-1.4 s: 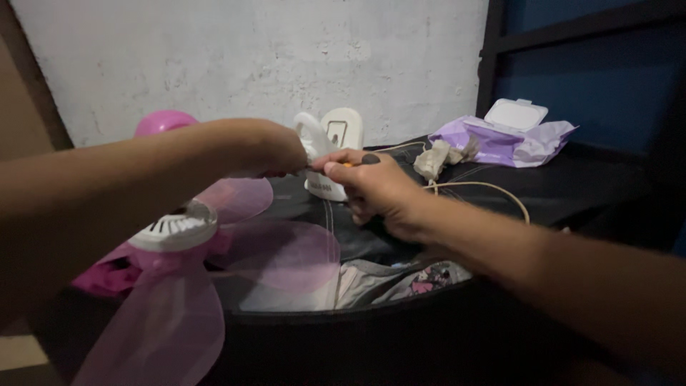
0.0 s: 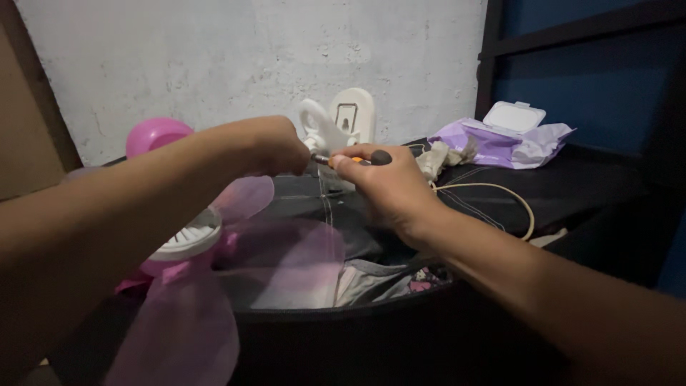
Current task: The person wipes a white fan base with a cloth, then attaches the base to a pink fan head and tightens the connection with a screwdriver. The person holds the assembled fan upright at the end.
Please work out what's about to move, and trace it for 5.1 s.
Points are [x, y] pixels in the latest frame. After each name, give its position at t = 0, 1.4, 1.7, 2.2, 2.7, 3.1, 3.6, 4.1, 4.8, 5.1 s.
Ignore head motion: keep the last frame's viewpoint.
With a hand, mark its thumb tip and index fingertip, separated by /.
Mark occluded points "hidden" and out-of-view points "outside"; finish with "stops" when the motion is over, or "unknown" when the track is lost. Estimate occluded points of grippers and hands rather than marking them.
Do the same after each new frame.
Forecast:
pink fan with white clip base: [202, 231] [213, 220] [209, 224] [194, 136] [265, 85] [338, 143] [345, 66] [324, 64] [355, 72] [346, 71]
orange and black screwdriver: [362, 160] [363, 139] [334, 163] [434, 137] [461, 186] stops
left hand: [297, 172]/[282, 174] [307, 158]/[294, 161] [299, 169]/[284, 169] [274, 98]/[258, 102] [354, 87]/[347, 72] [399, 97]/[396, 65] [383, 101]/[338, 84] [352, 111]/[341, 97] [328, 113]/[327, 104] [275, 34]/[354, 46]
right hand: [339, 165]/[333, 166] [341, 135]/[336, 143] [341, 154]/[328, 153] [399, 117]/[385, 128] [411, 108]/[417, 83] [268, 21]/[261, 20] [372, 9]/outside [369, 6]/[367, 22] [393, 29]/[389, 57] [376, 26]/[375, 50]

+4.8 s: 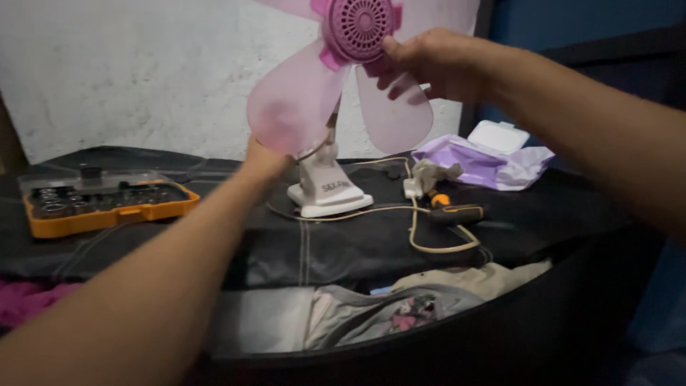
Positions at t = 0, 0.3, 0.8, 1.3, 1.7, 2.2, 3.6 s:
pink fan with white clip base: [338, 86] [328, 83] [327, 98] [344, 102] [339, 89] [337, 85] [328, 88]
crumpled beige wiping cloth: [434, 174] [434, 174] [434, 174] [434, 174] [434, 174] [434, 174] [334, 151]
left hand: [306, 127]/[306, 117] [249, 34]/[338, 58] [314, 97]/[311, 93] [340, 157]/[334, 147] [339, 151]/[319, 131] [339, 146]/[321, 131] [317, 108]/[319, 120]
right hand: [381, 44]/[374, 73] [363, 38]/[360, 64] [353, 44]/[361, 51] [338, 51]/[350, 49] [334, 25]/[339, 44] [383, 24]/[385, 25] [378, 126]/[371, 118]

